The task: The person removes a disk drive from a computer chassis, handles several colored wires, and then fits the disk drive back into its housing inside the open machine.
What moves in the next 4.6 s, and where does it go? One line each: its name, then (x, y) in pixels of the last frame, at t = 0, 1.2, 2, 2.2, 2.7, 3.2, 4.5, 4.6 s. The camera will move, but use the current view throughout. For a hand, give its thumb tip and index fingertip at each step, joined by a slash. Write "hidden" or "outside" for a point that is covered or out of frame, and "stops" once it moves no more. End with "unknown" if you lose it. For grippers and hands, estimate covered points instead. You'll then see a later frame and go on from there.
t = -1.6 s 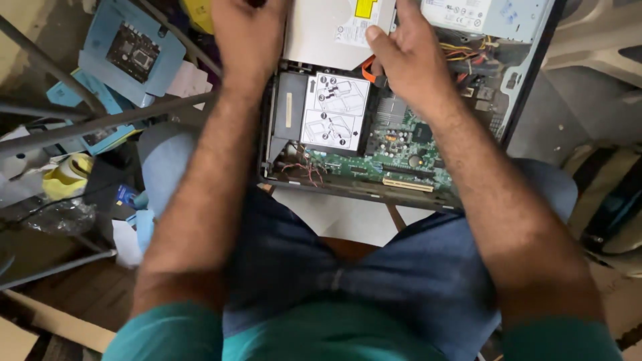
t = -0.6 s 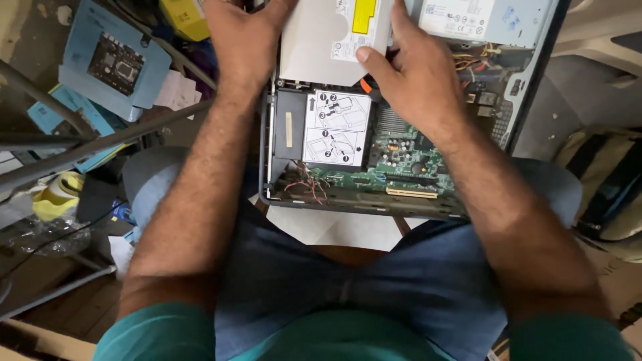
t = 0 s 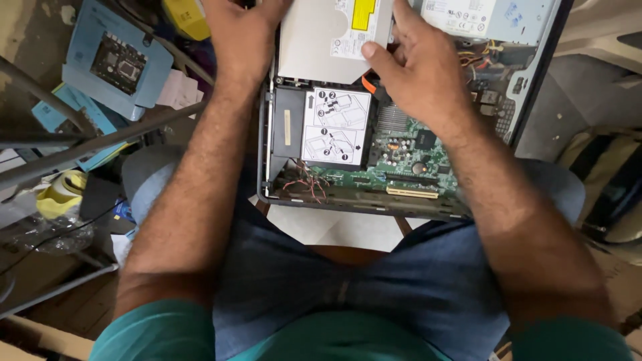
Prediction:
open desktop computer chassis: (401, 94) (388, 96) (376, 83) (376, 82) (378, 82) (374, 76) (393, 90) (390, 92)
silver disk drive with yellow label: (334, 31) (333, 35) (340, 9) (341, 7) outside outside (327, 20) (327, 20)
orange data cable: (367, 83) (364, 93) (368, 81) (369, 80) (373, 73) (366, 63) (363, 80) (363, 81)
bundle of colored power wires: (476, 58) (417, 67) (419, 61) (421, 61) (420, 63) (418, 48) (434, 58) (434, 58)
left hand: outside outside/(227, 2) outside outside outside outside outside outside
right hand: (369, 49)/outside (593, 2)/outside outside outside outside outside (377, 125)/(375, 97) (378, 111)/(377, 101)

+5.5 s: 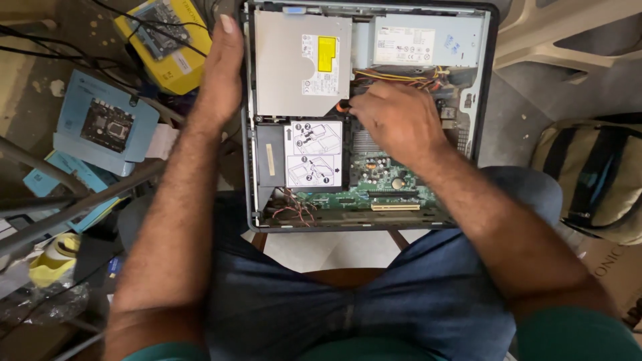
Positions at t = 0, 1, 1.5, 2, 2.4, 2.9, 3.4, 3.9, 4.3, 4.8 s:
bundle of colored power wires: (395, 78) (414, 83) stops
left hand: (224, 23)/(234, 7) (211, 22)/(242, 9) (221, 20)/(241, 6) (244, 25)/(242, 5) (251, 31)/(244, 6) (252, 30)/(248, 9) (251, 30)/(246, 9) (250, 32)/(247, 10) (222, 21)/(246, 18) (271, 51)/(252, 21)
right hand: (357, 111)/(356, 107) (345, 109)/(343, 56) (346, 98)/(355, 52) (341, 99)/(348, 41) (342, 97)/(345, 37) (338, 97)/(345, 38) (340, 97)/(347, 38) (336, 100)/(349, 32) (339, 102)/(346, 30) (336, 96)/(340, 29)

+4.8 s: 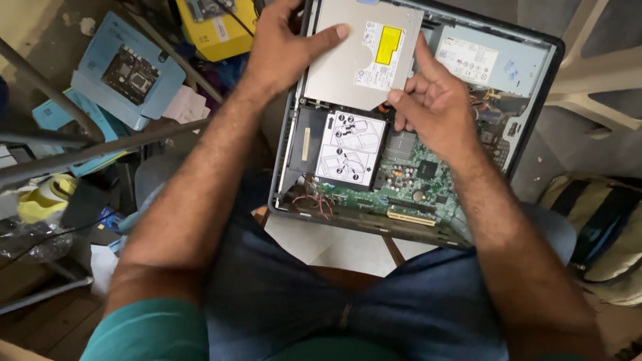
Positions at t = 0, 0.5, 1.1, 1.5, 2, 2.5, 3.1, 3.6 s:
left hand: (342, 37)/(330, 4) (340, 117)/outside (329, 110)/outside (330, 110)/outside (329, 112)/outside (329, 98)/outside outside outside
right hand: (393, 96)/(416, 32) (384, 107)/(414, 33) (387, 110)/(418, 33) (390, 109)/(420, 33) (391, 107)/(420, 36) (396, 102)/(418, 38) (396, 73)/(416, 26) (390, 80)/(404, 42)

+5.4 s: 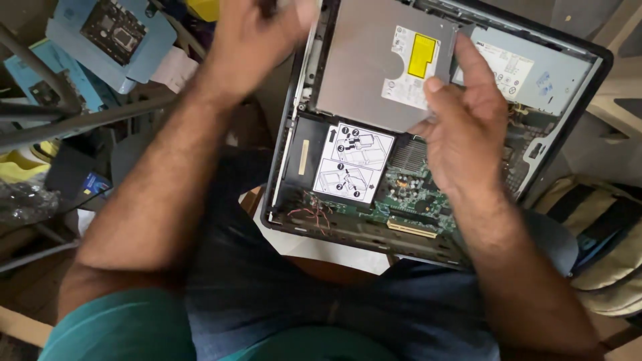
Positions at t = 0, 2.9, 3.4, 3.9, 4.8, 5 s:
silver disk drive with yellow label: (386, 62) (367, 97) (394, 103) (435, 115) (238, 33) (249, 45)
right hand: (432, 84)/(453, 30) (417, 94)/(418, 99) (461, 100)/(454, 112) (520, 112)/(489, 122) (488, 96)/(444, 106) (469, 98)/(432, 106)

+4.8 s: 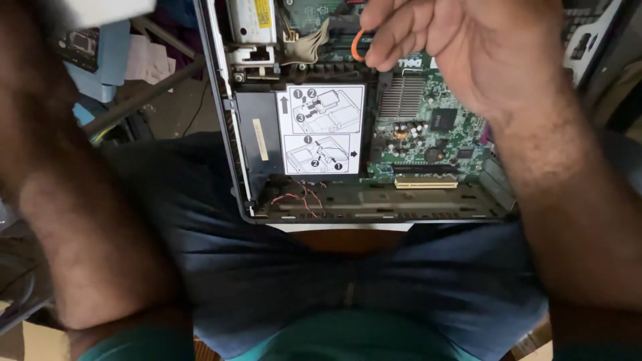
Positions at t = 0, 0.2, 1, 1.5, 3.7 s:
silver disk drive with yellow label: (105, 8) (133, 19) (159, 42) (240, 37) (305, 27)
left hand: (100, 3)/outside (93, 1)/outside (117, 8)/outside (189, 3)/(180, 34) (219, 15)/(205, 7)
right hand: outside/(403, 17) outside/(392, 21) (434, 3)/(395, 25) (410, 16)/(380, 28) (378, 14)/(374, 2)

